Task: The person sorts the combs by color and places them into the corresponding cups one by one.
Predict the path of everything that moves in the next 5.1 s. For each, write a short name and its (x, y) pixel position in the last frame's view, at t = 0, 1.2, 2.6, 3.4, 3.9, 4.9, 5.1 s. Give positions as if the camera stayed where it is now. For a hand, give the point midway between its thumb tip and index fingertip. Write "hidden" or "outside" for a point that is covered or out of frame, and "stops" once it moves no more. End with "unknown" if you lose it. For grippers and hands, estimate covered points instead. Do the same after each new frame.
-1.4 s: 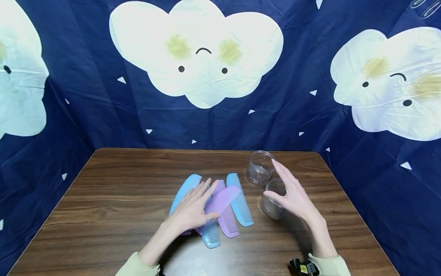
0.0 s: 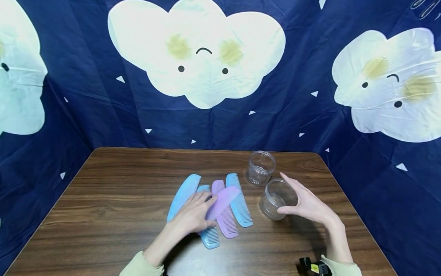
purple comb: (220, 203) (221, 201) (218, 177) (232, 165) (249, 157) (260, 166) (260, 168)
clear plastic cup: (277, 199) (272, 198) (262, 195) (258, 194) stops
left hand: (211, 211) (209, 206) (207, 185) (224, 171) (242, 163) (253, 169) (253, 171)
right hand: (274, 192) (268, 192) (258, 189) (254, 188) stops

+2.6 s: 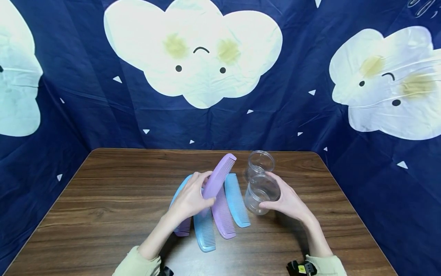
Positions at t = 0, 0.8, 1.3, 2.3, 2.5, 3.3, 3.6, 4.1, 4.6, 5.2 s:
purple comb: (218, 178) (232, 166) (249, 158) (260, 166) (260, 168) (262, 178) (261, 183) stops
left hand: (207, 186) (224, 172) (242, 163) (253, 170) (252, 171) (253, 180) (253, 180) (236, 173) (222, 175) (213, 179)

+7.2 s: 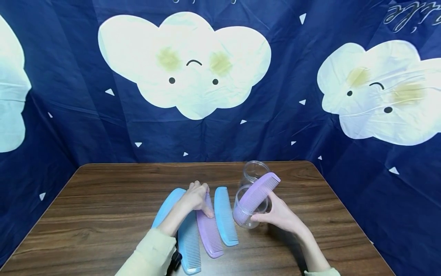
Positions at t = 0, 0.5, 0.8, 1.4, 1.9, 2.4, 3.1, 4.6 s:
purple comb: (207, 225) (208, 223) (209, 218) (209, 210) (212, 208) (216, 199) (229, 179) (245, 190)
left hand: (204, 206) (205, 203) (207, 197) (209, 190) (212, 184) (217, 173) (227, 153) (247, 167)

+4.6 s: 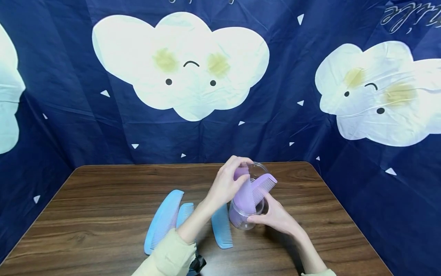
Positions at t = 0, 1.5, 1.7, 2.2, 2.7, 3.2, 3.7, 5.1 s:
blue comb: (162, 220) (162, 220) (162, 220) (162, 220) (162, 220) (168, 215) (167, 216) (172, 215)
left hand: (245, 169) (179, 183) (174, 188) (163, 198) (161, 208) (164, 217) (164, 219) (166, 213)

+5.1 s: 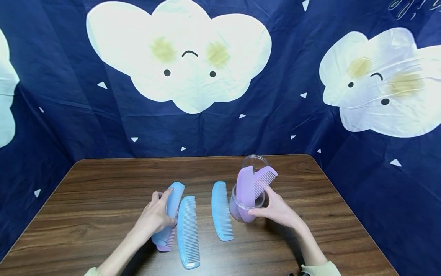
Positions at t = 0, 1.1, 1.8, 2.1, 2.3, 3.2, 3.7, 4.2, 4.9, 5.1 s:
purple comb: (167, 228) (165, 213) (168, 207) (177, 194) (182, 187) (209, 169) (226, 162) (241, 167) (249, 185) (249, 185)
blue comb: (172, 209) (182, 215) stops
left hand: (166, 206) (156, 197) (161, 190) (168, 179) (173, 173) (196, 160) (211, 157) (228, 166) (230, 173) (224, 175)

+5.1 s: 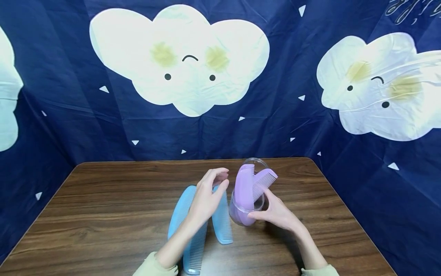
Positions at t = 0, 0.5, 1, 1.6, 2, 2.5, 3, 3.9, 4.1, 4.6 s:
clear plastic cup: (247, 205) (249, 204) (256, 202) (264, 201) (271, 199) (277, 195) (280, 192) stops
left hand: (223, 176) (203, 180) (187, 184) (176, 197) (171, 199) (172, 201) (175, 204) stops
right hand: (246, 199) (249, 199) (256, 197) (264, 198) (271, 195) (277, 194) (280, 191) (304, 174) (309, 168) (300, 155)

